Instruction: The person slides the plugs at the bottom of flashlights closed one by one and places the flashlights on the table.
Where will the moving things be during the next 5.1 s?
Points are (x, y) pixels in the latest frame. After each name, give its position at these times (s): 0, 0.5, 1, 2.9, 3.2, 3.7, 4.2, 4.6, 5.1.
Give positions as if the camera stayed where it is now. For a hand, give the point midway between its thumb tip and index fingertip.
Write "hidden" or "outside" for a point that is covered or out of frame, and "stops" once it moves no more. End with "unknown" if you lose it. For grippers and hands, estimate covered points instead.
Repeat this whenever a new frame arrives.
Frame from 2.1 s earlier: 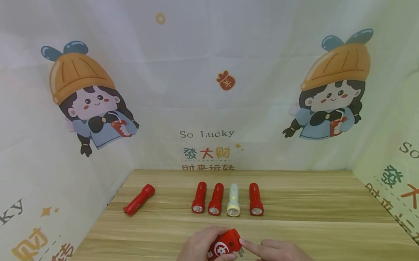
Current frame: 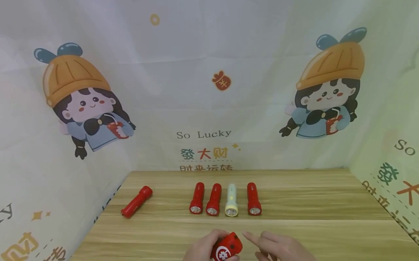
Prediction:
red flashlight with white rim: (226, 248) (199, 243) (200, 241) (271, 197) stops
left hand: (228, 238) (204, 231) (204, 226) (264, 187) (265, 187) (268, 188) (266, 185) (235, 199) (209, 233)
right hand: (239, 237) (260, 248) (261, 252) outside outside unknown

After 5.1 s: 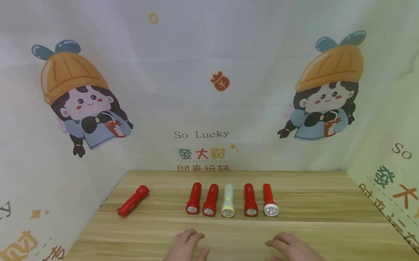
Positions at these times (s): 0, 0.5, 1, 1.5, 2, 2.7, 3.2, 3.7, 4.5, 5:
all-red flashlight: (134, 201) (134, 201) (134, 201) (134, 201) (134, 201) (134, 201) (134, 201) (134, 201) (134, 200) (141, 207)
left hand: (205, 233) (214, 237) (211, 239) (210, 241) (209, 242) (207, 242) (194, 236) (155, 209) (141, 194) (140, 206)
right hand: (259, 243) (255, 247) (251, 245) (251, 246) (251, 247) (251, 245) (247, 248) (239, 252) (242, 253) (244, 253)

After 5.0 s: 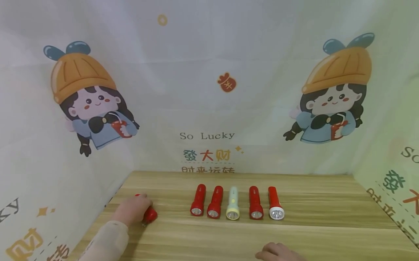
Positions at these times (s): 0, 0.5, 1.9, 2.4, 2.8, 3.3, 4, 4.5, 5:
all-red flashlight: (145, 208) (152, 203) (216, 251) (225, 248) (230, 246) (230, 248) stops
left hand: (144, 206) (157, 200) (216, 240) (227, 235) (231, 232) (231, 232) (231, 235) stops
right hand: (249, 256) (250, 253) (243, 248) (236, 253) (239, 252) (237, 256) (232, 256) outside (234, 260)

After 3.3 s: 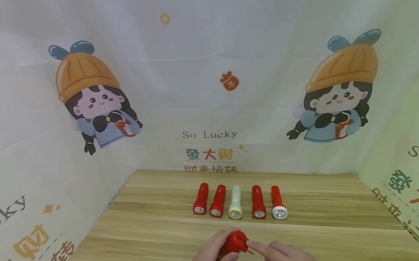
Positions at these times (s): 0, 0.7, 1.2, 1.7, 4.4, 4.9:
all-red flashlight: (232, 246) (233, 247) (234, 248) (233, 249) (296, 202) (294, 203)
left hand: (234, 231) (234, 234) (235, 236) (234, 237) (287, 186) (285, 183)
right hand: (239, 255) (235, 255) outside (236, 259) unknown

